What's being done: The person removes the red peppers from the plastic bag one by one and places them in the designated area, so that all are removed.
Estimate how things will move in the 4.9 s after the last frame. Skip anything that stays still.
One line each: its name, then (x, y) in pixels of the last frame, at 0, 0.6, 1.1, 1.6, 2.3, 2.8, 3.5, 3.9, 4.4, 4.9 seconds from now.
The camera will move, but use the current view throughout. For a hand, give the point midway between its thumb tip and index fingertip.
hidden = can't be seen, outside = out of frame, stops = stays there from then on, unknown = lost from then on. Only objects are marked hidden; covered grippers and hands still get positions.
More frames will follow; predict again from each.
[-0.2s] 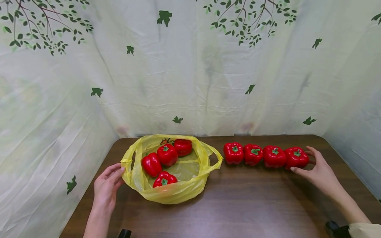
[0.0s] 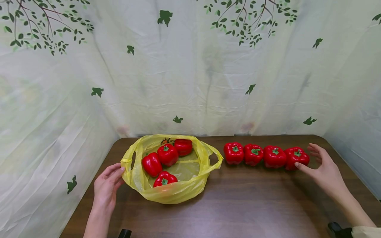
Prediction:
red bell pepper: (166, 182) (166, 182) (166, 182) (166, 182) (166, 182) (166, 182) (163, 184) (168, 178) (178, 166) (193, 160)
right hand: (296, 153) (272, 152) (240, 153) (209, 162) (175, 172) (161, 179) (159, 181) (164, 176) (173, 163) (190, 158)

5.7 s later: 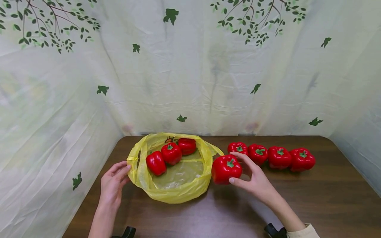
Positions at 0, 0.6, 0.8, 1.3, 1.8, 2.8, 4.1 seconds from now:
red bell pepper: (227, 169) (243, 173) (246, 172) stops
right hand: (224, 166) (237, 170) (240, 170) (240, 168) (239, 168) (217, 161) (170, 145)

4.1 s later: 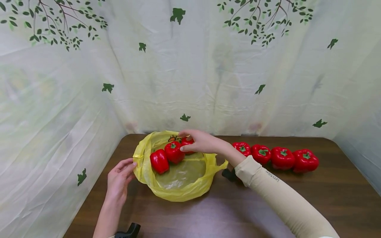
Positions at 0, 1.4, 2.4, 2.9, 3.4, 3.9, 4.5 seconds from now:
red bell pepper: (174, 152) (175, 157) (179, 159) (191, 158) (210, 160) (236, 156) (267, 164)
right hand: (174, 143) (171, 156) (175, 157) (187, 158) (206, 160) (234, 155) (263, 161)

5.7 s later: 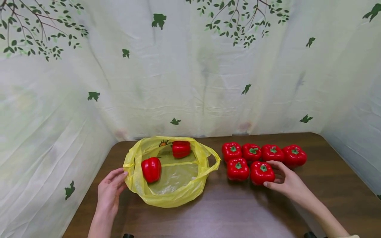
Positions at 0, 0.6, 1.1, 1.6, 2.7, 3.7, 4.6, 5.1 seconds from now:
right hand: (259, 172) (258, 171) (259, 170) (261, 170) (220, 171) (171, 169) (145, 160) (146, 161)

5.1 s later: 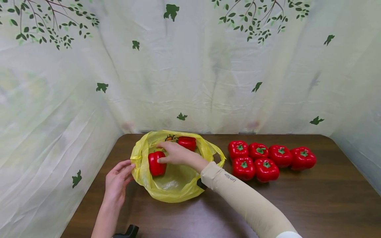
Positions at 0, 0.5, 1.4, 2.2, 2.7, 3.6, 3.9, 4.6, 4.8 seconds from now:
red bell pepper: (157, 164) (157, 165) (160, 164) (170, 155) (175, 155) (189, 157) (196, 162) (231, 167) (242, 168)
right hand: (151, 154) (151, 160) (155, 160) (164, 151) (170, 151) (186, 157) (192, 162) (228, 166) (238, 167)

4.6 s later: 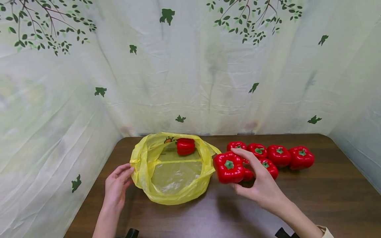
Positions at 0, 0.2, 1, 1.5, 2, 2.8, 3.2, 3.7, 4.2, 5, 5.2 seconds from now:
red bell pepper: (229, 168) (240, 169) (289, 164) (301, 172) (295, 177) (290, 174) stops
right hand: (226, 167) (236, 168) (287, 167) (299, 172) (292, 178) (287, 175) (293, 176) (283, 171) (240, 167) (196, 159) (189, 155)

